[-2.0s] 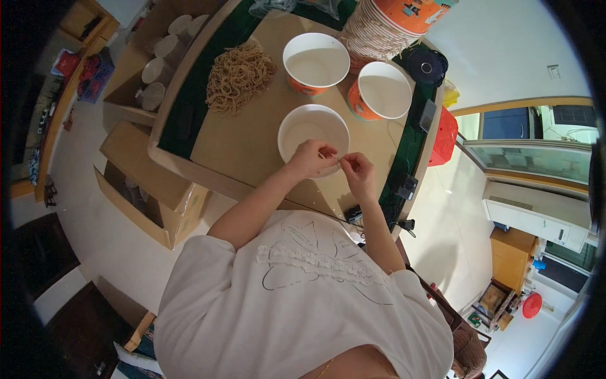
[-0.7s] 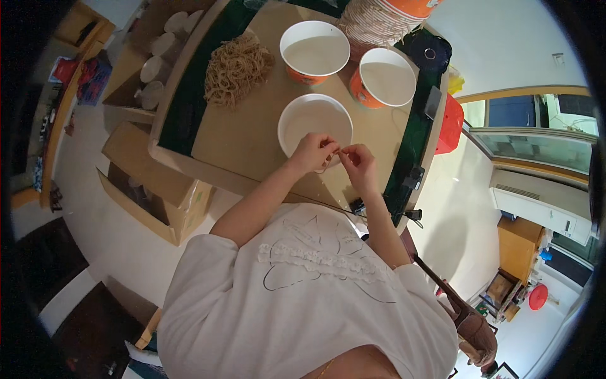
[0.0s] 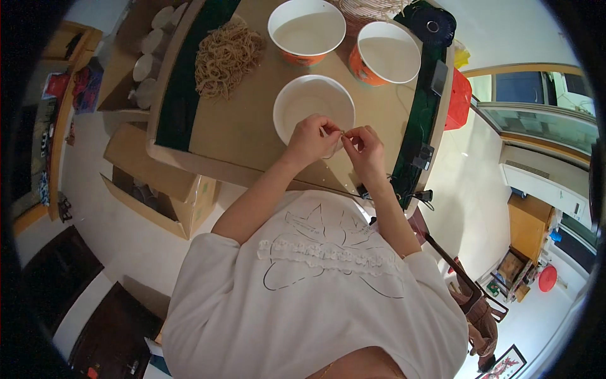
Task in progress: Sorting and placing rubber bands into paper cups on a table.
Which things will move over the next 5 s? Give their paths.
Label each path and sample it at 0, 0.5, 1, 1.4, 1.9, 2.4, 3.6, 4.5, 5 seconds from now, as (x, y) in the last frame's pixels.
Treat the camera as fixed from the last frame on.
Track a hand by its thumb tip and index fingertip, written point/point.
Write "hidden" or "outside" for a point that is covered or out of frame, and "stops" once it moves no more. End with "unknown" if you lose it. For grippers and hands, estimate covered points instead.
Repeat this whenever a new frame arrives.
tan string: (342, 135) (342, 135) (343, 135) (344, 134) (350, 132) (347, 133) (347, 139) (338, 128) (332, 124)
left hand: (338, 134)/(334, 130) (338, 130)/(335, 126) (339, 133)/(335, 129) (337, 132)/(334, 130) (342, 134)/(338, 131) (345, 135)/(343, 132) (344, 137)/(337, 133) (332, 117)/(326, 116) (327, 119)/(324, 115)
right hand: (345, 140)/(349, 137) (349, 136)/(350, 135) (348, 136)/(350, 133) (348, 136)/(351, 132) (359, 128)/(358, 127) (350, 138)/(351, 131) (358, 146)/(357, 143) (350, 150)/(352, 145) (342, 125)/(344, 124)

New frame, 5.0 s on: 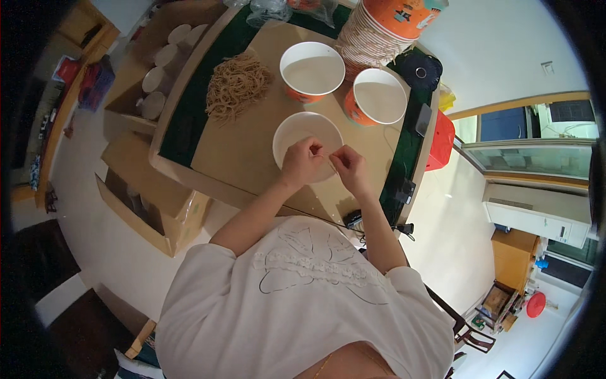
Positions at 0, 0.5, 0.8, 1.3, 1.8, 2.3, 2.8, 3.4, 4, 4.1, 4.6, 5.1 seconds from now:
white paper bucket: (309, 148) (309, 148) (309, 148) (309, 148) (306, 146) (308, 146) (305, 156) (297, 159) (293, 159) (294, 157) (302, 162) (302, 163)
tan string: (325, 156) (330, 153) (331, 152) (335, 153) (337, 167) (321, 171) (322, 178) (322, 172) (317, 173) stops
left hand: (321, 151)/(318, 147) (324, 160)/(328, 148) (328, 155)/(327, 151) (333, 156)/(329, 154) (323, 200)/(321, 196) (318, 177)/(316, 172) (311, 192)/(308, 188) (323, 172)/(322, 168) (318, 185)/(318, 180) (319, 183)/(317, 177) (320, 171)/(318, 177) (322, 170)/(324, 173)
right hand: (333, 158)/(335, 157) (334, 157)/(337, 157) (336, 156)/(337, 155) (339, 155)/(341, 155) (346, 149)/(347, 146) (329, 170)/(328, 166) (330, 167)/(331, 163) (325, 173)/(325, 167) (322, 167)/(322, 164) (321, 168)/(322, 166) (329, 178)/(330, 174) (332, 178)/(331, 174)

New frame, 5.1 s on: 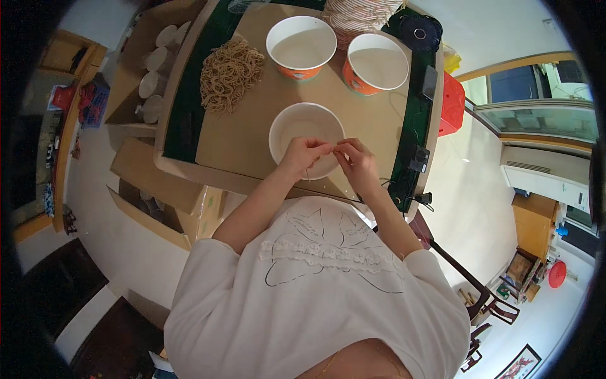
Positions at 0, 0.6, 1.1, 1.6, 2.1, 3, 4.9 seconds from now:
tan string: (322, 154) (322, 155) (333, 148) stops
right hand: (339, 153)/(338, 149) (337, 152)/(338, 149) (337, 153)/(339, 150) (334, 152)/(339, 145) (337, 152)/(340, 137) (340, 148)/(344, 145) (339, 148)/(342, 147)

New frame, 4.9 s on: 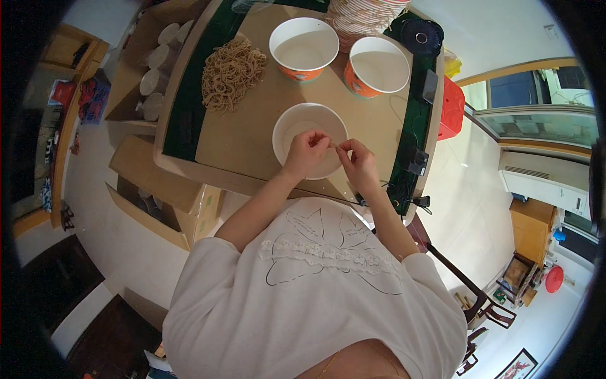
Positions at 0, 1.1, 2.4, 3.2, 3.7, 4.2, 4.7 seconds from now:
left hand: (330, 143)/(329, 140) (333, 146)/(339, 146) (336, 146)/(333, 143) (334, 148)/(331, 139) (333, 152)/(332, 151) (330, 148)/(327, 148) (323, 131)/(326, 144)

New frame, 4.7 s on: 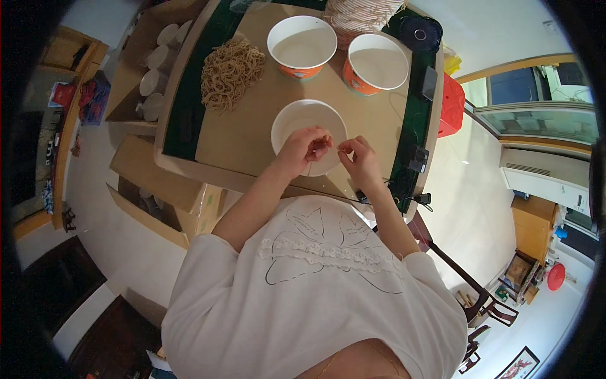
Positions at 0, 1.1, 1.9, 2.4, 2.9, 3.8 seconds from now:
tan string: (336, 151) (323, 159) (333, 145) (335, 157) (319, 142) (328, 136)
left hand: (322, 129)/(325, 142) (303, 120)/(302, 126) (313, 136)/(309, 145) (311, 131)/(313, 144) (312, 144)/(311, 141) (315, 143)/(313, 147)
right hand: (342, 155)/(343, 150) (325, 143)/(326, 135) (326, 143)/(327, 141) (332, 140)/(333, 141) (327, 147)/(327, 144) (343, 160)/(344, 149)

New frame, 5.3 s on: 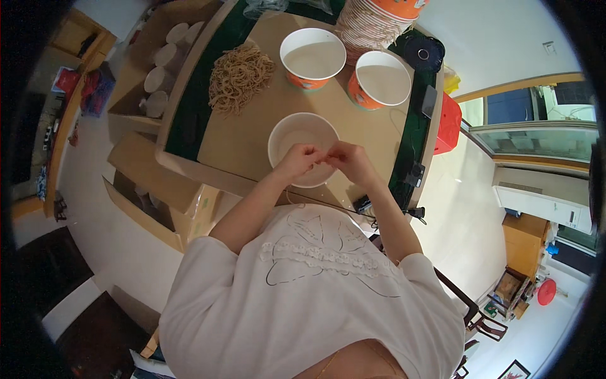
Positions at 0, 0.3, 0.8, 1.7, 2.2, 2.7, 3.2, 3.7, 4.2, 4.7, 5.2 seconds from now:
white paper bucket: (304, 150) (303, 150) (304, 150) (298, 168) stops
tan string: (305, 176) (307, 172) (304, 170) (327, 163) (330, 166) (335, 164) stops
left hand: (324, 153)/(322, 159) (320, 149)/(320, 164) (319, 155)/(322, 162) (323, 153)/(326, 162) (328, 161)/(331, 165) (329, 159)/(328, 162) (328, 163)/(325, 161) stops
right hand: (329, 161)/(330, 156) (331, 161)/(332, 157) (332, 159)/(331, 157) (336, 175)/(335, 168) (335, 176)/(334, 170) (344, 169)/(348, 171) (340, 163)/(342, 161) (337, 158)/(341, 159) (336, 161)/(342, 164) (343, 171)/(344, 161) (339, 160)/(339, 162)

